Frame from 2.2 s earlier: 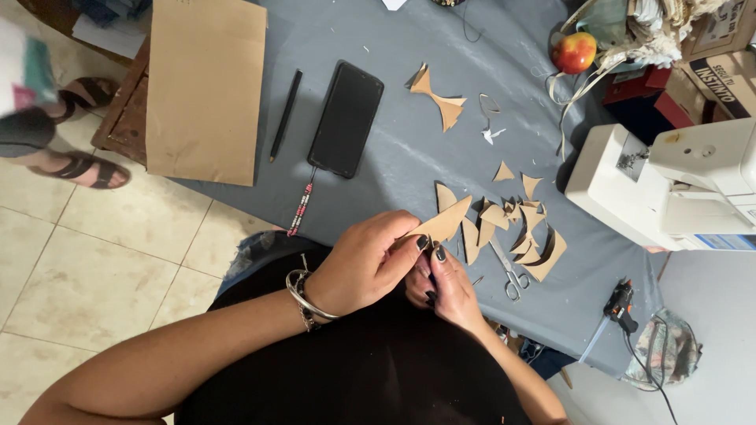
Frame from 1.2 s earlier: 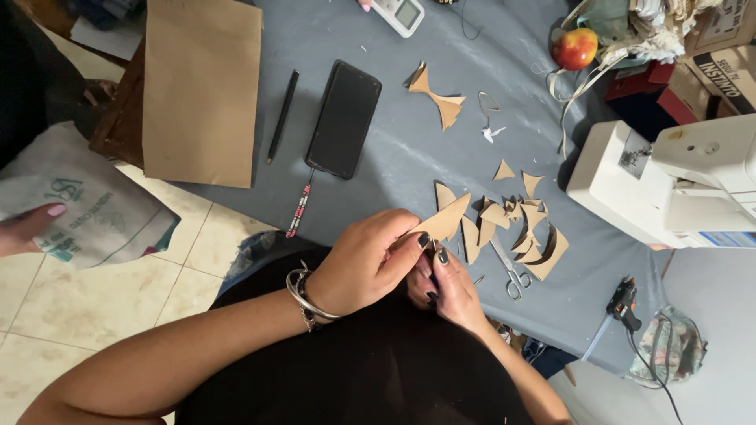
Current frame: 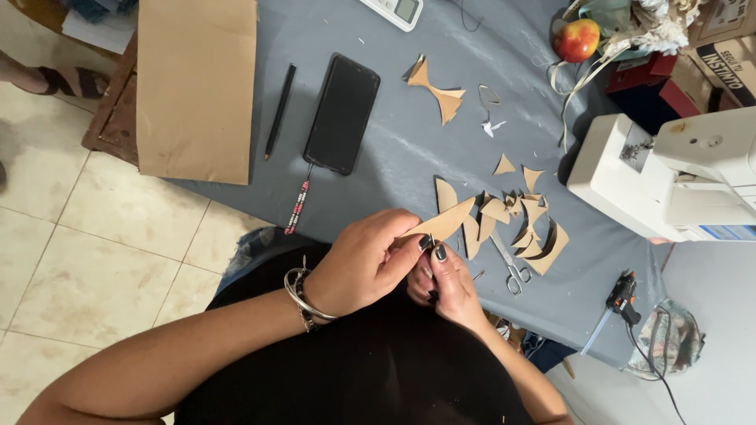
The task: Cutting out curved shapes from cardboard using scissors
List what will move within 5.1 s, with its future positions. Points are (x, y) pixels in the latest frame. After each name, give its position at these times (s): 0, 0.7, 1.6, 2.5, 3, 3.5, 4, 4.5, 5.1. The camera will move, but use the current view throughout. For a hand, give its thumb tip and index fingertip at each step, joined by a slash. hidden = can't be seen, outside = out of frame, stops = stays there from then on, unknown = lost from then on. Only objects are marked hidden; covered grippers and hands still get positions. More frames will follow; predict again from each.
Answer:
curved brown cardboard piece: (443, 224) (442, 225) (444, 226) (441, 223) (455, 230) (526, 255) (567, 286) (579, 305) (580, 299)
blue thread snips: (431, 266) (432, 267) (432, 267) (434, 265) (445, 272) (514, 290) (545, 307) (552, 318) (562, 317)
left hand: (421, 243)/(415, 240) (419, 243)/(417, 238) (421, 245)/(421, 236) (423, 240)/(418, 236) (436, 248)/(432, 240) (511, 274)/(503, 270) (554, 301)/(549, 299) (570, 319)/(564, 315) (572, 315)/(563, 305)
right hand: (437, 248)/(429, 278) (437, 247)/(427, 277) (437, 249)/(430, 276) (438, 247)/(428, 276) (447, 252)/(440, 281) (518, 272)/(505, 296) (552, 290)/(542, 314) (560, 303)/(555, 328) (570, 301)/(555, 323)

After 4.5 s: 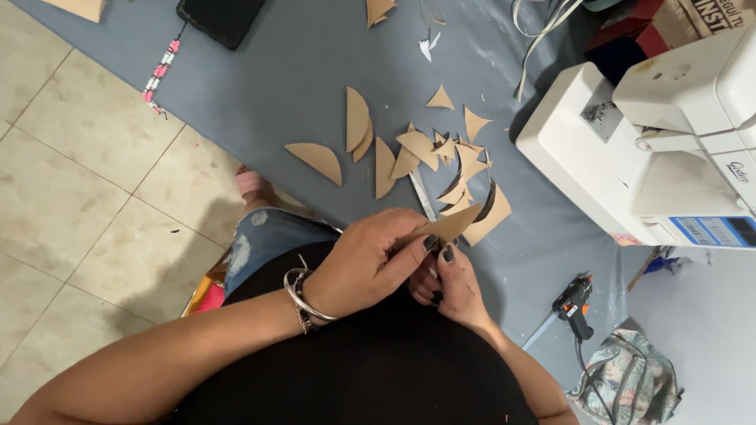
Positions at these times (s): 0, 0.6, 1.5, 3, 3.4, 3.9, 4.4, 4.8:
curved brown cardboard piece: (448, 224) (455, 222) (466, 220) (459, 218) (463, 219) (463, 219) (433, 195) (343, 165)
blue thread snips: (437, 264) (445, 260) (450, 258) (450, 256) (453, 257) (452, 258) (432, 243) (423, 104)
left hand: (430, 239)/(429, 238) (437, 239)/(435, 231) (445, 234)/(446, 231) (438, 232)/(437, 232) (443, 233)/(441, 231) (443, 233)/(446, 228) (414, 216)/(420, 203) (334, 178)/(341, 184)
right hand: (449, 245)/(439, 279) (459, 242)/(438, 269) (460, 242)/(450, 270) (462, 239)/(443, 263) (463, 238)/(447, 266) (462, 238)/(448, 267) (440, 233)/(422, 258) (434, 138)/(445, 95)

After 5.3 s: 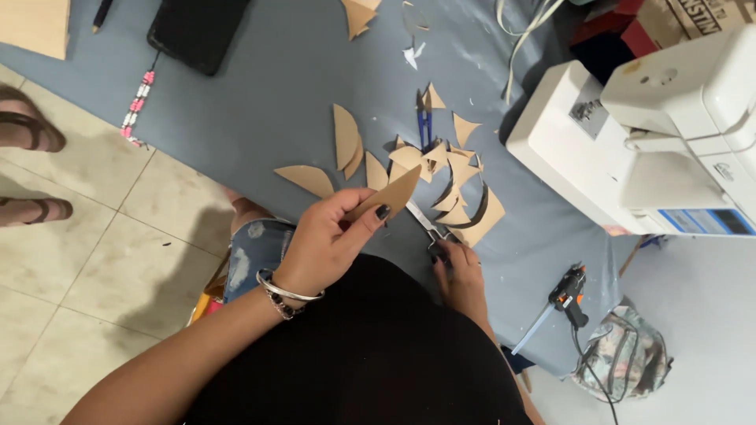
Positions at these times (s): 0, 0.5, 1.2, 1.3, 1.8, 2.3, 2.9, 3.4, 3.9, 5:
curved brown cardboard piece: (391, 196) (426, 207) (469, 206) (483, 219) (495, 231) (493, 232) (485, 232) (483, 231) (479, 225) (477, 231)
silver metal scissors: (431, 231) (438, 234) (526, 262) (503, 273) (502, 273) (496, 272) (486, 269) (482, 266) (481, 270) (481, 262)
left hand: (384, 210)/(387, 207) (413, 219)/(420, 215) (454, 225)/(447, 233) (462, 236)/(447, 247) (487, 247)/(478, 241) (483, 249)/(470, 243) (472, 247)/(462, 246) (472, 249)/(457, 246) (466, 243)/(459, 237) (470, 245)/(462, 238)
right hand: (436, 260)/(441, 241) (448, 247)/(448, 222) (526, 313)/(464, 283) (493, 312)/(449, 288) (486, 314)/(465, 294) (479, 315)/(460, 293) (464, 301)/(451, 292) (451, 293)/(450, 292) (462, 309)/(451, 303) (453, 301)/(451, 298)

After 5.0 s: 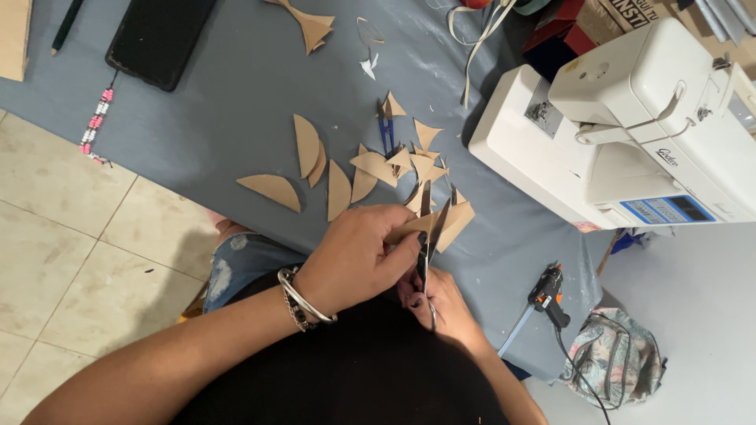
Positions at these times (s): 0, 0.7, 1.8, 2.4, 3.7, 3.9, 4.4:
curved brown cardboard piece: (426, 226) (420, 224) (419, 218) (411, 224) stops

